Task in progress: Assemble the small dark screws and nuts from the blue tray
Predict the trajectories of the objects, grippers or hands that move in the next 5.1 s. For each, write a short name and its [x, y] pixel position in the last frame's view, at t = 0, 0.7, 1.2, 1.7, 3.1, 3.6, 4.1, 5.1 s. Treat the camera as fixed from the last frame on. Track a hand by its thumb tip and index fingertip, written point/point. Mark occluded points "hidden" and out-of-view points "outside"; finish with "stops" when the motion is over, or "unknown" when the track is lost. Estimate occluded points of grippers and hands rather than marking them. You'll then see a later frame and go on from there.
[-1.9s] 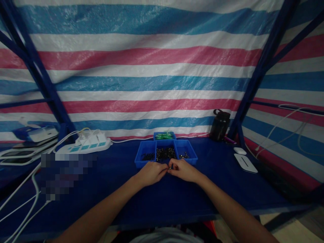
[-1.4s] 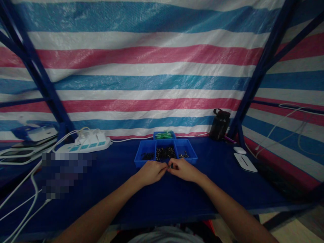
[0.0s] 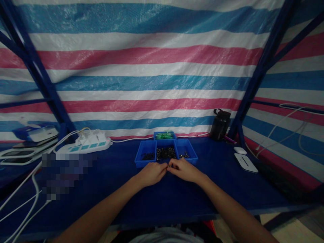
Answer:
left hand: [166, 170]/[165, 172] [168, 173]/[168, 173] [167, 171]/[166, 172] [165, 172]/[165, 173] [169, 179]/[167, 177] [169, 178]/[167, 176] [168, 175]/[165, 175] [167, 169]/[166, 172]
right hand: [169, 170]/[170, 170] [170, 176]/[171, 175] [170, 173]/[172, 172] [168, 172]/[170, 170] [170, 175]/[172, 174] [180, 179]/[171, 175] [173, 172]/[169, 169] [170, 169]/[169, 167]

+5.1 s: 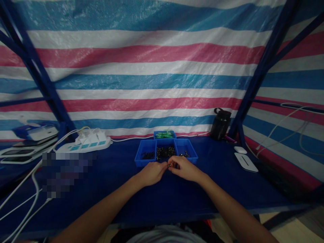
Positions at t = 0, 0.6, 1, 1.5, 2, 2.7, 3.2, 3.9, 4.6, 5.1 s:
small metal nut: [170, 166] [170, 167] [170, 166] [176, 156] hidden hidden hidden hidden hidden hidden
left hand: [167, 168]/[165, 171] [167, 169]/[165, 172] [167, 169]/[166, 172] [168, 173]/[166, 174] [168, 173]/[166, 174] [166, 176]/[161, 179] stops
right hand: [170, 169]/[169, 167] [170, 170]/[168, 167] [171, 169]/[169, 167] [178, 157]/[177, 156] [179, 154]/[180, 155] [171, 169]/[167, 162] [169, 169]/[166, 159] [169, 170]/[166, 161] [171, 169]/[168, 161] [170, 170]/[167, 163]

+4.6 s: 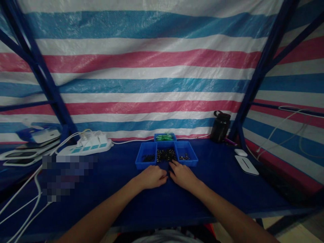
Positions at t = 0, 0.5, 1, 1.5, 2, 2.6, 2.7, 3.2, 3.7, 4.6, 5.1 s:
small dark screw with nut: hidden hidden [173, 163] [169, 169] [169, 169] [168, 169] [168, 169] [166, 166] [169, 172] stops
left hand: [167, 179]/[161, 181] [167, 178]/[161, 182] [167, 179]/[161, 181] [166, 178]/[162, 181] [166, 178]/[162, 181] [167, 178]/[162, 181] [167, 178]/[162, 180] [166, 175]/[162, 178] [169, 175]/[168, 177] [167, 176]/[165, 178] [167, 174]/[165, 177]
right hand: [171, 172]/[169, 163] [171, 173]/[167, 166] [176, 169]/[173, 167] [172, 173]/[170, 173] [171, 172]/[170, 173] [172, 172]/[169, 173] [172, 172]/[169, 173] [170, 170]/[165, 166] [171, 172]/[169, 168] [170, 175]/[166, 171] [171, 175]/[170, 174]

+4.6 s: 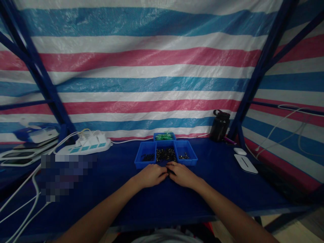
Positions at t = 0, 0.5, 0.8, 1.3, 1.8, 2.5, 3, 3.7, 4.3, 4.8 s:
right hand: [169, 174]/[165, 170] [171, 174]/[169, 173] [167, 173]/[169, 174] [168, 172]/[168, 172] [171, 173]/[171, 174] [170, 177]/[170, 177] [169, 176]/[172, 177] [169, 172]/[170, 173] [168, 177]/[169, 178] [170, 178]/[170, 177]

